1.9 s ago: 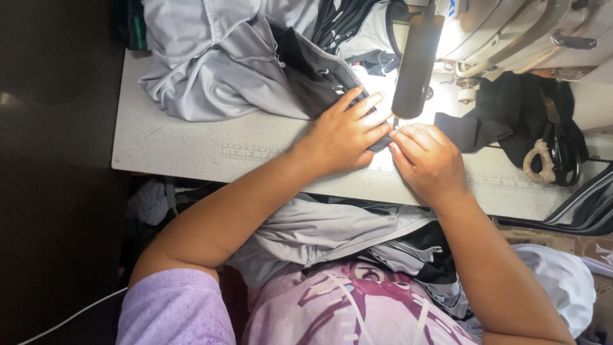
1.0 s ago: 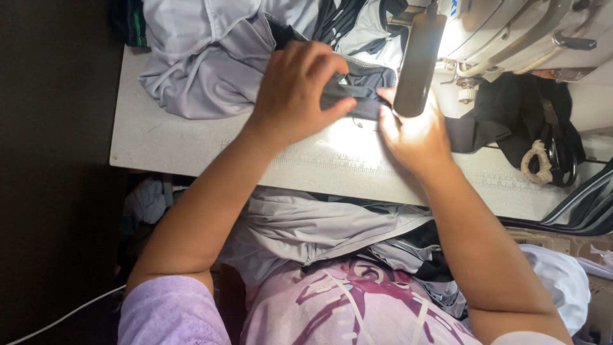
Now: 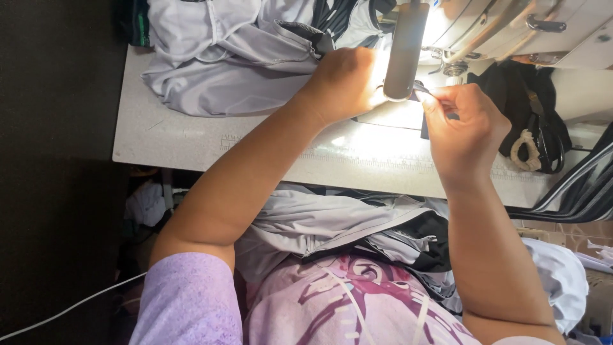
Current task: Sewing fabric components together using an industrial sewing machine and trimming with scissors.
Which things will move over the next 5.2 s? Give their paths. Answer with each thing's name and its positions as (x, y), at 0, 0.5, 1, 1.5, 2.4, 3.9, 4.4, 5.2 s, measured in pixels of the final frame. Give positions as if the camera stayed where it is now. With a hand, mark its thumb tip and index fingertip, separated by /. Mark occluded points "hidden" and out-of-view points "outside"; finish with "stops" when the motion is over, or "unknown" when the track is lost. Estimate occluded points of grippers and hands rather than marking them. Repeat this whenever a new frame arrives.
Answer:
left hand: (383, 86)/(364, 82) (404, 91)/(377, 84) (398, 102)/(386, 111) (364, 141)/(382, 121) (370, 141)/(383, 113) (372, 96)/(367, 86) (377, 80)/(385, 63) (397, 107)/(387, 111)
right hand: (431, 93)/(438, 97) (415, 96)/(412, 93) (389, 124)/(392, 125) (380, 142)/(383, 138) (381, 127)/(383, 126) (416, 108)/(422, 110) (409, 109)/(423, 106) (389, 128)/(390, 127)

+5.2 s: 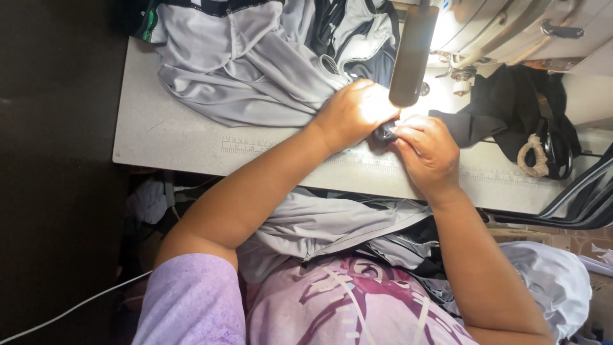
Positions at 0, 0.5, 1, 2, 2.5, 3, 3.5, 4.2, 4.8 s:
left hand: (401, 111)/(391, 115) (385, 138)/(381, 135) (375, 145)/(387, 128) (351, 106)/(360, 95) (394, 90)/(387, 78) (391, 80)/(394, 69) (403, 132)/(395, 123) (379, 140)/(387, 131) (379, 130)/(386, 117)
right hand: (393, 133)/(394, 132) (383, 146)/(385, 146) (387, 138)/(387, 137) (391, 111)/(414, 119) (431, 102)/(440, 103) (413, 119)/(411, 107) (404, 121)/(402, 122) (386, 142)/(387, 142) (389, 123)/(390, 121)

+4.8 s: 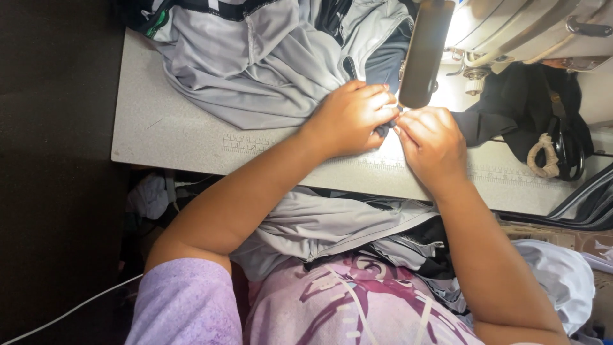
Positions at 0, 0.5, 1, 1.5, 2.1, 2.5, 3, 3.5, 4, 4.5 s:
gray jersey with black collar: (276, 59) (271, 59) (274, 64) (279, 60) (279, 59) (279, 61) (278, 52) (290, 34) (288, 31) (286, 36)
left hand: (385, 130)/(392, 116) (369, 101)/(375, 94) (380, 81)/(378, 90) (428, 114)/(397, 75) (395, 102)/(392, 93) (387, 136)/(381, 126) (401, 97)/(391, 89) (400, 85)/(387, 91) (387, 108)/(379, 106) (399, 87)/(393, 79)
right hand: (396, 123)/(397, 121) (393, 104)/(395, 76) (425, 109)/(426, 100) (428, 99)/(419, 93) (413, 107)/(416, 100) (395, 132)/(396, 134) (413, 97)/(419, 99) (412, 96)/(418, 92) (411, 103)/(412, 121) (415, 84)/(423, 104)

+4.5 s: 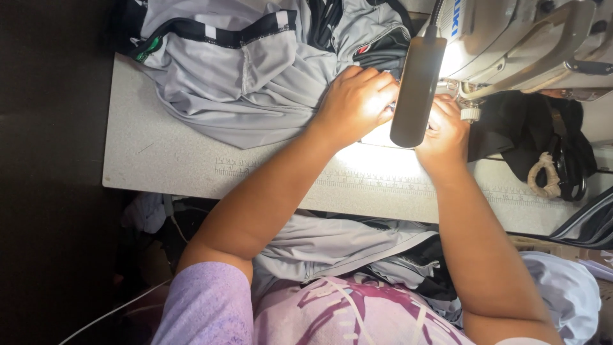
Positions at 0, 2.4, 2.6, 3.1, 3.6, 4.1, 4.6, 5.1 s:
gray jersey with black collar: (273, 73) (300, 72) (276, 61) (255, 63) stops
gray jersey with black collar: (337, 245) (337, 245) (329, 244) (406, 247) (271, 165) (245, 164) (245, 189) (244, 184)
left hand: (395, 109)/(389, 101) (308, 103)/(326, 16) (253, 56)/(252, 17) (274, 244)/(289, 219) unknown
right hand: (411, 108)/(419, 127) (572, 288)/(549, 257) (408, 274)/(410, 242) (588, 235)/outside (392, 248)/(403, 234) (372, 208)/(377, 203) (354, 211)/(381, 198) (394, 182)/(392, 173)

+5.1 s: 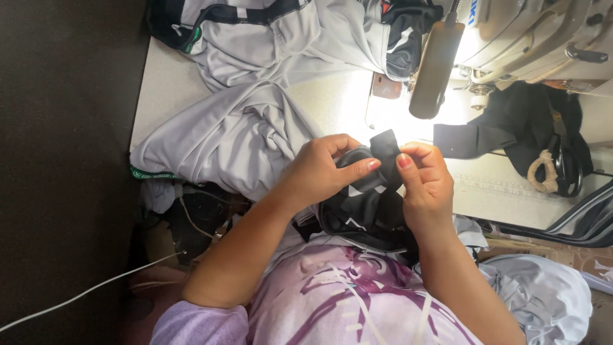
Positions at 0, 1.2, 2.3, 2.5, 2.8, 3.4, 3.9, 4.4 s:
gray jersey with black collar: (270, 151) (273, 153) (277, 151) (276, 150) (283, 150) (283, 150) (290, 149) (290, 144)
left hand: (375, 166)/(362, 159) (384, 182)/(374, 178) (378, 152)/(372, 123) (388, 137)/(378, 116) (401, 127)/(398, 108) (399, 115)/(399, 102) (390, 141)/(398, 120) (402, 115)/(407, 97)
right hand: (408, 158)/(407, 150) (380, 158)/(378, 150) (390, 169)/(400, 149) (399, 159)/(409, 144) (404, 145)/(407, 138) (394, 151)/(396, 144) (396, 146)/(398, 139) (408, 121)/(414, 124)

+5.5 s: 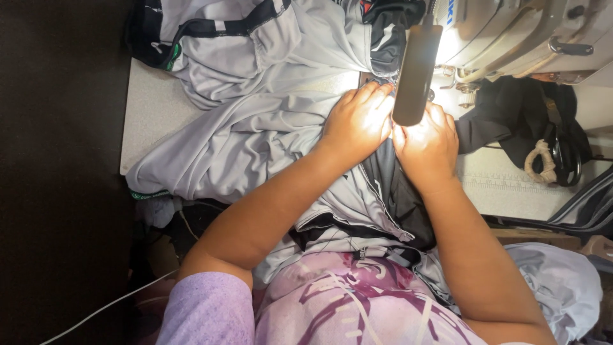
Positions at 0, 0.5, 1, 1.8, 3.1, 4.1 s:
gray jersey with black collar: (276, 155) (277, 154) (277, 155) (286, 153) (248, 118) (252, 116)
left hand: (393, 113)/(393, 101) (393, 109)/(391, 97) (392, 108)/(391, 96) (328, 171)/(322, 137) (384, 102)/(379, 97) (409, 119)/(397, 118)
right hand: (397, 120)/(404, 124) (396, 114)/(410, 111) (395, 116)/(408, 111) (411, 173)/(398, 158) (435, 126)/(430, 124) (404, 148)/(404, 145)

